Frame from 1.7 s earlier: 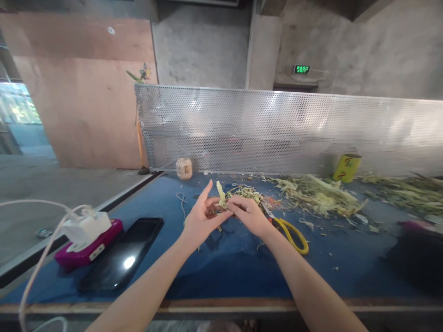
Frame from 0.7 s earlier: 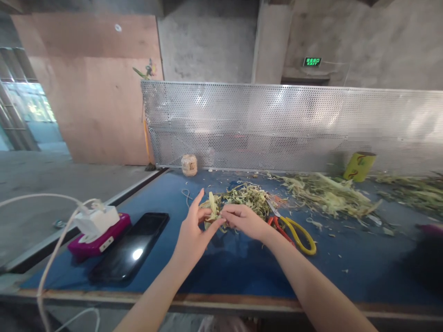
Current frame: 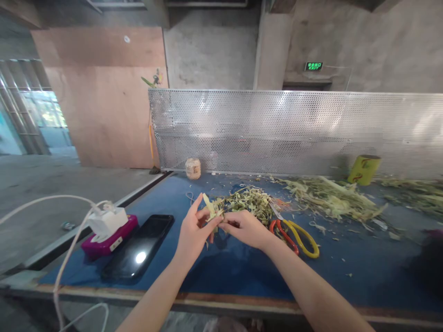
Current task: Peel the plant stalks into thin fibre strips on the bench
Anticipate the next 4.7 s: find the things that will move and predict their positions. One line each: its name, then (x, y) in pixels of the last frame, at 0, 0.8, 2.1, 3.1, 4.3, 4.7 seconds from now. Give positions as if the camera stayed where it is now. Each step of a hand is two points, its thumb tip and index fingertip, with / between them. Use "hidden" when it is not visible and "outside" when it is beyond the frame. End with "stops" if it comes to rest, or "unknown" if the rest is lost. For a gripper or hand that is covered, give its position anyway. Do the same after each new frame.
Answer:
left hand: (219, 215)/(201, 193) (222, 216)/(196, 195) (219, 213)/(198, 190) (222, 219)/(190, 193) (222, 219)/(195, 192) (224, 218)/(203, 193)
right hand: (221, 226)/(230, 233) (225, 227)/(238, 235) (217, 216)/(214, 219) (219, 215)/(219, 215) (222, 213)/(217, 217) (222, 215)/(217, 215)

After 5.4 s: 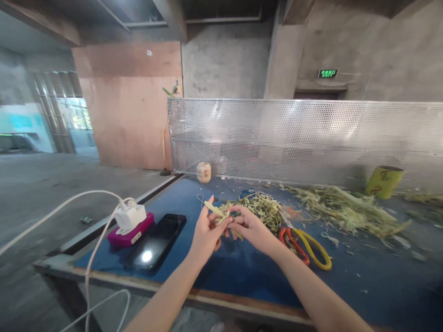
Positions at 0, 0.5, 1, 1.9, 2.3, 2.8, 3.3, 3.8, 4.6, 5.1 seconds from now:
short pale green stalk piece: (219, 212) (217, 211) (224, 209) (222, 212) (223, 214) (226, 211) (235, 204) (225, 211) (221, 210) (234, 208)
left hand: (231, 217)/(211, 196) (226, 214)/(208, 197) (228, 215)/(209, 199) (229, 214)/(210, 193) (225, 211)/(209, 192) (236, 221)/(221, 198) (237, 222)/(218, 194) (235, 223)/(206, 194) (228, 216)/(207, 193) (228, 215)/(207, 197)
right hand: (228, 225)/(226, 214) (232, 228)/(225, 208) (230, 220)/(226, 214) (228, 221)/(226, 222) (227, 224)/(231, 227) (231, 218)/(232, 219) (235, 211)/(237, 217) (235, 221)/(234, 204) (233, 226)/(227, 209) (246, 207)/(246, 196)

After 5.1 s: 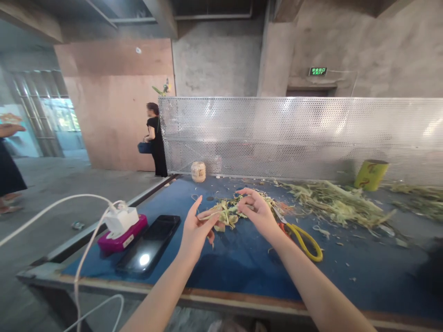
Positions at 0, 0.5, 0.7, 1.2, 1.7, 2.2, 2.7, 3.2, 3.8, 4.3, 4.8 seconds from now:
short pale green stalk piece: (227, 207) (226, 211) (225, 211) (224, 201) (228, 205) (251, 197) (255, 198) (256, 195) hidden hidden hidden
long broad pale green stalk strip: hidden hidden hidden hidden hidden (221, 214) (221, 214) (221, 214) (221, 214) (221, 217) (215, 190)
left hand: (221, 214)/(200, 197) (217, 212)/(202, 197) (217, 212)/(202, 196) (207, 207)/(192, 198) (224, 220)/(213, 202) (189, 201)/(178, 191) (227, 206)/(234, 196) (216, 207)/(217, 192) (217, 222)/(224, 198) (218, 214)/(215, 186) (208, 197)/(208, 179)
right hand: (239, 205)/(239, 194) (227, 219)/(228, 200) (232, 212)/(232, 211) (234, 210)/(241, 190) (235, 216)/(226, 206) (248, 196)/(248, 193) (251, 194)/(252, 192) (255, 198)/(252, 190) (228, 220)/(228, 213) (248, 200)/(244, 199) (247, 210)/(236, 203)

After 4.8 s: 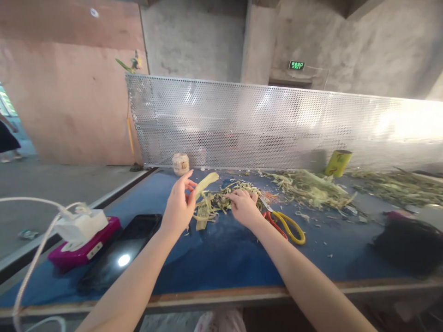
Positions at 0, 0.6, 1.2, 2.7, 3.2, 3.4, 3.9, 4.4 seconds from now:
long broad pale green stalk strip: (204, 184) (222, 195) (219, 213) (219, 216) (221, 216) (219, 218) (215, 219) (220, 209)
left hand: (193, 192)/(193, 172) (217, 203)/(209, 182) (218, 206)/(211, 186) (215, 210)/(205, 183) (218, 208)/(210, 184) (215, 203)/(205, 180) (209, 200)/(198, 180) (220, 207)/(204, 184)
right hand: (234, 203)/(223, 196) (224, 196)/(224, 202) (220, 205)/(226, 214) (220, 212)/(228, 217) (222, 204)/(230, 212) (221, 207)/(228, 215) (220, 212)/(234, 219) (223, 199)/(225, 201)

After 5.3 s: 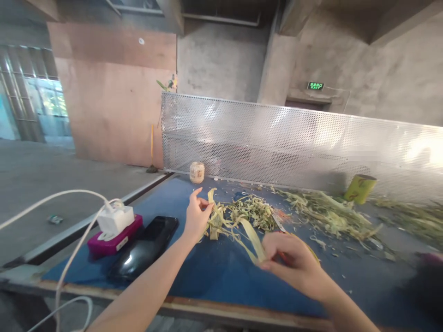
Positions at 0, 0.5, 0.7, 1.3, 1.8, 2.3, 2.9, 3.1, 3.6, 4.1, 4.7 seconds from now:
long broad pale green stalk strip: (214, 207) (214, 204) (224, 211) (231, 226) (230, 225) (222, 217) (229, 223) (227, 223) (232, 228) stops
thin pale green fibre strip: (254, 242) (276, 244) (283, 245) (247, 244) (247, 253) (258, 248) (256, 244) (255, 242) (253, 238) stops
left hand: (212, 203)/(201, 189) (214, 203)/(206, 189) (226, 208)/(220, 192) (236, 225)/(227, 201) (236, 228)/(227, 202) (230, 214)/(222, 196) (237, 226)/(228, 204) (237, 225)/(229, 205) (239, 230)/(224, 194) (239, 234)/(221, 189) (236, 218)/(225, 194)

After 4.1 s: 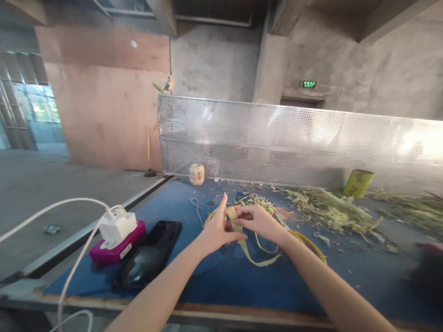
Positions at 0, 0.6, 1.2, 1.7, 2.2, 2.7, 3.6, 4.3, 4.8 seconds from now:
long broad pale green stalk strip: (237, 230) (240, 230) (240, 234) (243, 231) (244, 232) (235, 225) (238, 220) (216, 205) (222, 206)
thin pale green fibre strip: hidden hidden hidden hidden hidden hidden hidden (274, 282) (376, 227)
left hand: (247, 235)/(225, 190) (242, 218)/(229, 195) (242, 221)/(232, 197) (240, 220)/(233, 197) (242, 217)/(230, 193) (235, 212)/(224, 193) (241, 216)/(226, 195) (217, 203)/(206, 193) (219, 206)/(214, 195)
right hand: (235, 222)/(236, 225) (243, 219)/(247, 225) (244, 222)/(251, 229) (246, 222)/(251, 228) (244, 217)/(248, 228) (247, 225)/(256, 235) (246, 219)/(245, 222) (295, 300)/(284, 293) (283, 234)/(275, 235)

